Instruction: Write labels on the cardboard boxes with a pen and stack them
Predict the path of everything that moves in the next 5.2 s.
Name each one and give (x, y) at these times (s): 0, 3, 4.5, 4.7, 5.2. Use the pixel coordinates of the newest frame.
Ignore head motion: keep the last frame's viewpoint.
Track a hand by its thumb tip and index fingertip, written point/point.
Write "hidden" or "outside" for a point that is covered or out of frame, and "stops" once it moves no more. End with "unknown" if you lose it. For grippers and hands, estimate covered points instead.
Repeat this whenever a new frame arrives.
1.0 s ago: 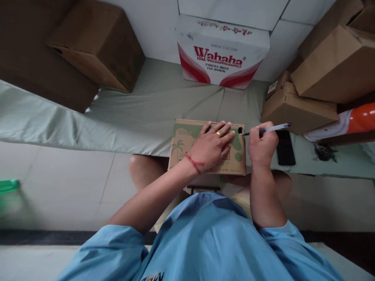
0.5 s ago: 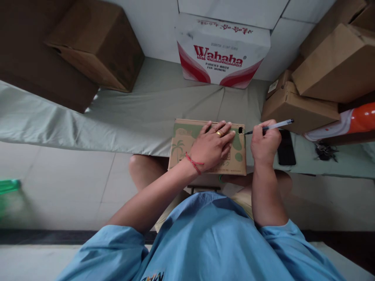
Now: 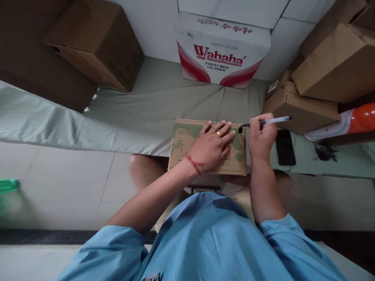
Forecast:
brown cardboard box with green print: (208, 148) outside (255, 95) (261, 96) (266, 99)
white and black marker pen: (267, 122) (257, 143) stops
left hand: (229, 144)/(235, 134) (323, 90)/(359, 39) (231, 125)/(226, 107) (239, 133)/(236, 113) (139, 96)/(133, 98)
right hand: (254, 119)/(255, 123) outside (256, 118)/(245, 109) (268, 117)/(256, 110) (267, 143)/(277, 137)

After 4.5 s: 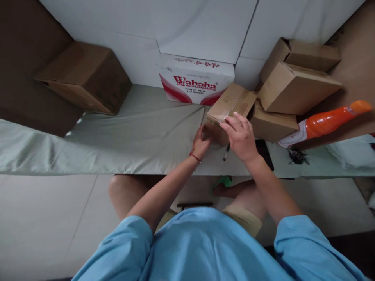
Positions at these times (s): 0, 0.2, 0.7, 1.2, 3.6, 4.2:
brown cardboard box with green print: (230, 112) (235, 112) (239, 114) (239, 114) (183, 150) (182, 149)
black smartphone: (265, 155) (265, 155) (265, 155) (265, 155) (260, 154) (217, 142)
left hand: (211, 138)/(206, 123) (219, 145)/(215, 128) (123, 119)/(118, 120) (105, 94)/(36, 65) (163, 141)/(150, 126) (185, 155)/(184, 143)
right hand: (227, 132)/(218, 125) (237, 130)/(227, 125) (244, 152)/(253, 146) (236, 155)/(245, 155) (253, 161)/(266, 157) (208, 152)/(225, 139)

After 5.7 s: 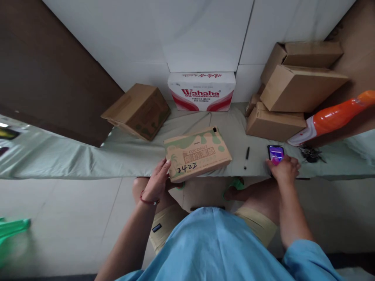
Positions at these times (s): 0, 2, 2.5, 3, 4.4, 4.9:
brown cardboard box with green print: (197, 155) (243, 117) stops
brown cardboard box with green print: (138, 112) (138, 112) (126, 117) (139, 116) (201, 151) (197, 150)
left hand: (172, 160)/(176, 158) (168, 121)/(148, 113) (88, 110)/(84, 113) (98, 119)/(121, 118) (173, 168)/(177, 166) (177, 172)/(171, 158)
right hand: (267, 157)/(282, 157) (269, 156)/(268, 152) unknown

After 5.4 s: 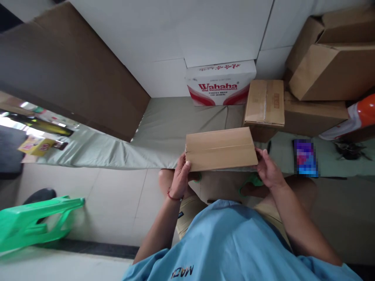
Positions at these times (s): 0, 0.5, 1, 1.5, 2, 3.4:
brown cardboard box with green print: (221, 150) (220, 153) (220, 157) (215, 152) (215, 157) (219, 171)
left hand: (188, 161)/(190, 152) (190, 165)/(190, 155) (179, 167)/(187, 159) (185, 164)/(192, 163) (174, 175)/(177, 160) (189, 200)/(181, 169)
right hand: (264, 149)/(251, 147) (253, 160)/(247, 150) (263, 163)/(251, 158) (229, 188)/(224, 176) (254, 170)/(247, 162) (271, 163)/(252, 162)

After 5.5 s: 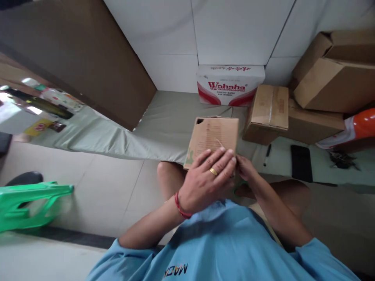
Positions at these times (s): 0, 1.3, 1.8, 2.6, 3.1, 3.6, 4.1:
brown cardboard box with green print: (213, 146) (227, 153) (223, 152) (218, 152) (219, 153) (221, 153) (223, 155)
white and black marker pen: (267, 155) (318, 154) (254, 118) (241, 117) (243, 120) (253, 119) (260, 119)
left hand: (234, 188)/(242, 164) (226, 151)/(233, 145) (230, 152)/(237, 143) (226, 148)/(231, 140) (227, 150)/(232, 142) (229, 152)/(236, 143) (231, 154)/(238, 144)

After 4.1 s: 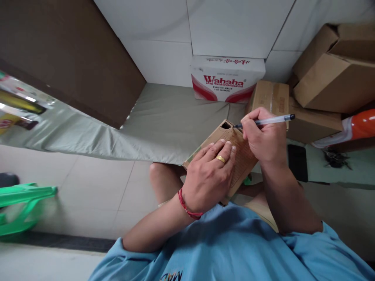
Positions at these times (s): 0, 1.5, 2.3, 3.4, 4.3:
white and black marker pen: (264, 122) (249, 114) (256, 111) (260, 111) (257, 158)
left hand: (231, 161)/(239, 150) (230, 159)/(237, 151) (231, 160)/(237, 150) (231, 160)/(238, 150) (227, 151)/(232, 144)
right hand: (242, 115)/(245, 129) (226, 114)/(230, 123) (234, 110)/(236, 120) (238, 110)/(240, 121) (258, 158)/(254, 153)

